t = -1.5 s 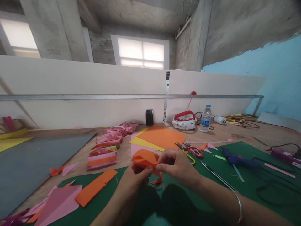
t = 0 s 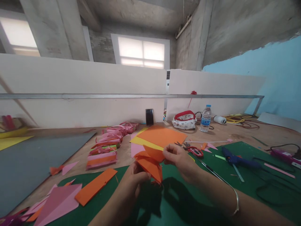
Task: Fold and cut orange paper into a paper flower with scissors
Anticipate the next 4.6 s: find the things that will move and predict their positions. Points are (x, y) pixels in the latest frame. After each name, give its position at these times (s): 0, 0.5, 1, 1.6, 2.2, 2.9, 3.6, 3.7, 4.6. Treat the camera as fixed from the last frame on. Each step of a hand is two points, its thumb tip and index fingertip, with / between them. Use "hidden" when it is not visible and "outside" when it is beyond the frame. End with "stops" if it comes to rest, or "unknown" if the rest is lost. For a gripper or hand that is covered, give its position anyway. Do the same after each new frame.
folded orange paper flower: (151, 161) (148, 164) (154, 165) (153, 167) (153, 168) (152, 168) (152, 159) (152, 159) (149, 160)
left hand: (152, 177)/(155, 155) (155, 174)/(152, 154) (153, 170)/(153, 157) (155, 165)/(153, 156) (154, 166)/(153, 165) (152, 166)/(152, 162) (150, 159)/(153, 153) (150, 160)/(153, 155) (143, 155)/(144, 148)
right hand: (161, 152)/(165, 155) (154, 178)/(152, 163) (164, 165)/(158, 163) (163, 167)/(157, 162) (162, 167)/(156, 164) (163, 167)/(154, 164) (158, 158)/(155, 154) (157, 158)/(155, 154) (159, 164)/(156, 158)

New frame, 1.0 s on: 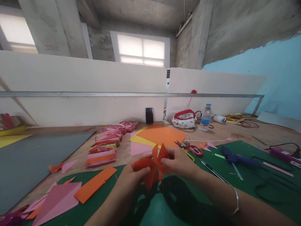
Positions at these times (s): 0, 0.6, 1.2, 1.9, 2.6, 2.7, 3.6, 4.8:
folded orange paper flower: (153, 164) (152, 166) (153, 167) (151, 166) (152, 157) (152, 157) (149, 159) (148, 160)
left hand: (152, 169)/(153, 155) (155, 163)/(152, 155) (154, 165)/(153, 164) (152, 164)/(152, 161) (150, 158)/(153, 152) (150, 158)/(153, 154) (142, 154)/(143, 147) (153, 161)/(149, 153)
right hand: (163, 163)/(157, 162) (163, 166)/(156, 161) (162, 166)/(155, 163) (162, 166)/(154, 162) (157, 156)/(155, 152) (157, 157)/(155, 153) (159, 163)/(156, 157) (155, 166)/(153, 161)

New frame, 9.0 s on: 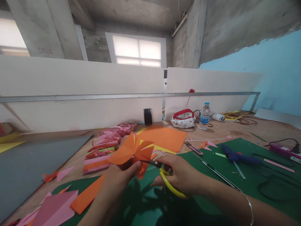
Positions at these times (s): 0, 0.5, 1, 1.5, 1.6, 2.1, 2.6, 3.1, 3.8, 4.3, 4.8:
folded orange paper flower: (134, 154) (134, 155) (135, 155) (135, 155) (135, 156) (136, 156) (140, 159) (140, 159) (141, 160) stops
right hand: (153, 185)/(155, 171) (154, 184)/(154, 167) (153, 184)/(165, 178) (154, 184)/(169, 178) (155, 184)/(169, 177) (157, 182)/(168, 178) (155, 184)/(155, 175) (152, 184)/(162, 183) (159, 184)/(150, 177) (164, 185)/(149, 181) (162, 188)/(147, 180)

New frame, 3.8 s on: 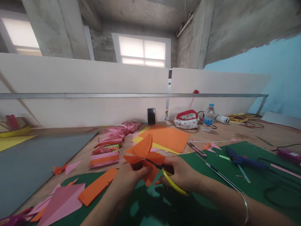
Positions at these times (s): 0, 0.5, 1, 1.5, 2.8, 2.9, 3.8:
left hand: (152, 166)/(151, 162) (154, 164)/(151, 154) (154, 165)/(151, 151) (153, 166)/(152, 152) (152, 164)/(151, 153) (151, 161)/(148, 152) (148, 159)/(147, 156)
right hand: (162, 182)/(154, 175) (167, 183)/(153, 178) (165, 186)/(151, 177) (165, 186)/(149, 177) (163, 186)/(158, 183) (168, 185)/(161, 182) (167, 185)/(166, 182)

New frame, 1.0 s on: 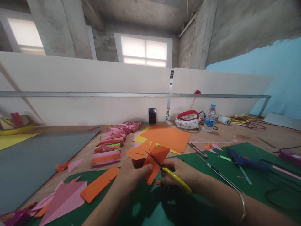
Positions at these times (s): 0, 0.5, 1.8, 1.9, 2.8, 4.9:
folded orange paper flower: (149, 158) (149, 158) (148, 159) (143, 156) (141, 156) hidden
left hand: (155, 164)/(152, 151) (155, 166)/(154, 151) (154, 163)/(152, 153) (152, 160)/(149, 152) (150, 158)/(149, 156) unknown
right hand: (166, 185)/(152, 176) (166, 185)/(150, 176) (164, 185)/(159, 182) (168, 184)/(162, 181) (168, 184)/(167, 181) (164, 182)/(166, 179)

